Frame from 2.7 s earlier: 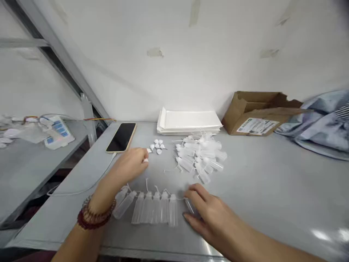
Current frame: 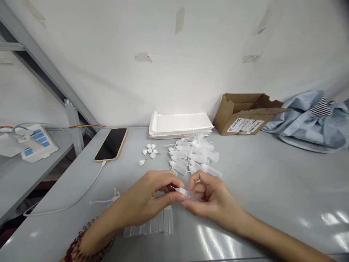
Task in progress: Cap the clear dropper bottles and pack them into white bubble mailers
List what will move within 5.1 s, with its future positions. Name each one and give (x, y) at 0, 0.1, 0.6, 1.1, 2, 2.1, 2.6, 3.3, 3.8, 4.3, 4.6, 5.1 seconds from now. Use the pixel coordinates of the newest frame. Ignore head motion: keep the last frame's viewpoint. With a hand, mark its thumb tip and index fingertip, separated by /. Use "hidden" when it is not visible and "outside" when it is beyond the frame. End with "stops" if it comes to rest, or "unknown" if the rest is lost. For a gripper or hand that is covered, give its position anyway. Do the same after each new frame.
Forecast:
clear dropper bottle: (193, 196) (193, 195) (196, 210) (198, 216) (208, 156) (209, 156) hidden hidden hidden hidden hidden hidden
clear dropper bottle: (168, 221) (168, 221) (168, 221) (168, 221) (168, 221) (168, 221) (167, 220) (168, 220) (174, 215) (178, 201) (178, 202) (180, 204)
white needle-tip cap: (182, 191) (183, 191) (185, 205) (186, 212) (196, 153) (197, 153) hidden hidden hidden hidden hidden hidden
white needle-tip cap: (141, 162) (141, 162) (141, 162) (141, 162) (141, 162) (146, 158) (148, 166) (140, 168) (148, 169) (168, 172) (173, 176) (175, 180)
left hand: (185, 194)/(186, 198) (185, 193)/(186, 195) (189, 207)/(176, 211) (192, 214)/(178, 226) (139, 157)/(137, 153) (143, 160)/(142, 155) (148, 164)/(155, 164) (146, 166)/(145, 168) (154, 167)/(153, 168) (173, 172)/(173, 168) (176, 176)/(178, 173) (176, 180)/(182, 175)
right hand: (182, 203)/(192, 192) (182, 203)/(190, 192) (185, 221)/(197, 202) (189, 230)/(197, 204) (204, 153)/(208, 149) (205, 154)/(208, 149) (173, 227)/(166, 217) (164, 244)/(164, 208) (176, 231)/(166, 204) (178, 216)/(174, 191) (178, 216)/(174, 191) (180, 218)/(175, 192)

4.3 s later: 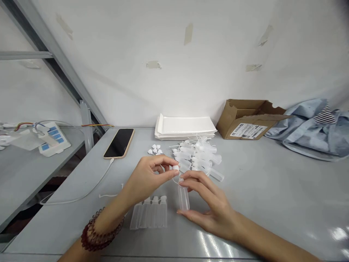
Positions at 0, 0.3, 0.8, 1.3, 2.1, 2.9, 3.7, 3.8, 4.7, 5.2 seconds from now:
clear dropper bottle: (183, 196) (184, 195) (186, 198) (187, 205) (186, 190) (191, 186) (195, 187) (196, 186) (199, 184) (200, 165)
white needle-tip cap: (176, 168) (180, 171) (183, 174) (183, 179) (180, 174) (183, 180) (185, 183) (185, 182) (190, 181) (192, 162)
left hand: (178, 170)/(178, 167) (181, 174)/(183, 171) (182, 177)/(187, 173) (183, 184)/(179, 178) (181, 179)/(179, 171) (186, 186)/(186, 180) (186, 185)/(181, 191) (186, 182)/(178, 193) (189, 186)/(180, 195) (172, 164)/(174, 153)
right hand: (182, 211)/(179, 187) (182, 211)/(179, 187) (184, 213)/(181, 187) (185, 226)/(181, 196) (185, 206)/(183, 181) (193, 195)/(184, 176) (192, 190)/(191, 185) (191, 191)/(190, 184) (194, 176)/(199, 185) (198, 169)/(194, 161)

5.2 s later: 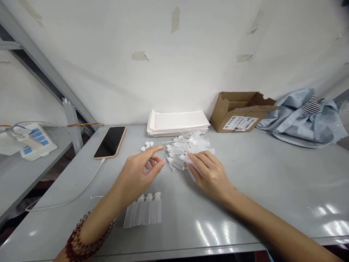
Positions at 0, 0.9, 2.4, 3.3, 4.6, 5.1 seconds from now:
clear dropper bottle: (156, 209) (155, 208) (168, 204) (180, 193) (184, 186) (189, 169)
white needle-tip cap: hidden (145, 146) hidden hidden (168, 159) (182, 166)
left hand: (164, 161)/(166, 149) (150, 147)/(151, 143) (157, 198)/(158, 204) (151, 197)/(154, 202) (172, 163)/(168, 166) (185, 167)/(184, 168)
right hand: (191, 164)/(186, 156) (152, 244)/(153, 191) (176, 217)/(166, 196) (193, 202)/(177, 187) (182, 187)/(177, 184) (191, 166)/(187, 170)

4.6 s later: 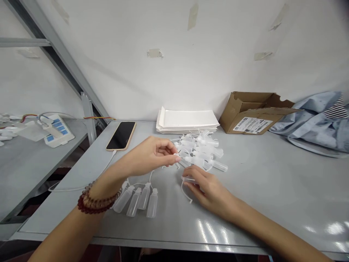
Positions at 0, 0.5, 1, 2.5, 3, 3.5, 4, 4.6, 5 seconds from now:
clear dropper bottle: (192, 182) (198, 168) (198, 178) (197, 177) (200, 178) (196, 180) (206, 161) hidden hidden
white needle-tip cap: (177, 155) (191, 163) (188, 170) (187, 173) (188, 174) (187, 176) (195, 157) hidden hidden
left hand: (181, 159)/(176, 161) (194, 164)/(192, 165) (187, 173)/(193, 170) (191, 174)/(182, 188) (190, 175)/(186, 180) (189, 173)/(175, 188) (170, 148)/(170, 142) (160, 153)/(161, 153) (156, 156)/(156, 157)
right hand: (188, 183)/(183, 180) (199, 164)/(195, 167) (192, 165)/(198, 180) (190, 176)/(190, 176) (191, 165)/(197, 176) (189, 181)/(192, 179) (199, 160)/(199, 156) (197, 173)/(192, 174) (145, 239)/(151, 188)

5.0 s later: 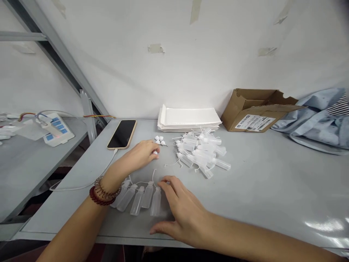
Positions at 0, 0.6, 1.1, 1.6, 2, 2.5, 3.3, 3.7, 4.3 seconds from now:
clear dropper bottle: (156, 202) (176, 185) (181, 176) (180, 177) (178, 183) (183, 178) (186, 179) (185, 181) (190, 177)
white needle-tip cap: (155, 153) (154, 154) (166, 146) (178, 161) (177, 168) (178, 169) (179, 173) (178, 175) (182, 173)
left hand: (158, 154)/(158, 155) (158, 154)/(158, 156) (171, 148)/(166, 148) (181, 164)/(176, 157) (178, 172)/(180, 163) (180, 172)/(180, 166) (183, 167)/(175, 175) (182, 173)/(178, 179) (187, 165)/(170, 176)
right hand: (149, 238)/(154, 186) (178, 196)/(169, 175) (183, 187)/(177, 169) (184, 186)/(177, 172) (182, 196)/(176, 177) (180, 189)/(180, 175) (183, 183)/(177, 178) (183, 183)/(176, 181) (187, 183)/(182, 171)

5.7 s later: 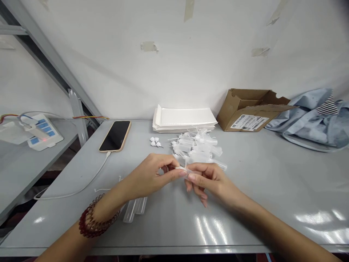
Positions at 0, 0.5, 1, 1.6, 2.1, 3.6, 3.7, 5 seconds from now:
clear dropper bottle: (193, 175) (206, 152) hidden hidden hidden hidden hidden hidden
clear dropper bottle: (141, 205) (141, 205) (141, 205) (142, 199) (153, 186) (169, 173) (169, 173) (178, 173)
white needle-tip cap: hidden hidden (148, 150) (146, 150) (146, 151) (173, 158) (172, 158) (174, 165)
left hand: (186, 171)/(181, 178) (151, 149)/(157, 144) (148, 150)/(151, 151) (146, 151)/(147, 153) (147, 151)/(147, 152) (176, 155)/(175, 161) (176, 155)/(176, 162) (176, 166)/(174, 168)
right hand: (189, 174)/(183, 180) (203, 151)/(202, 144) (205, 154)/(205, 148) (142, 213)/(142, 186) (159, 195)/(149, 174) (182, 182)/(169, 166) (182, 182)/(169, 167) (180, 177)/(182, 180)

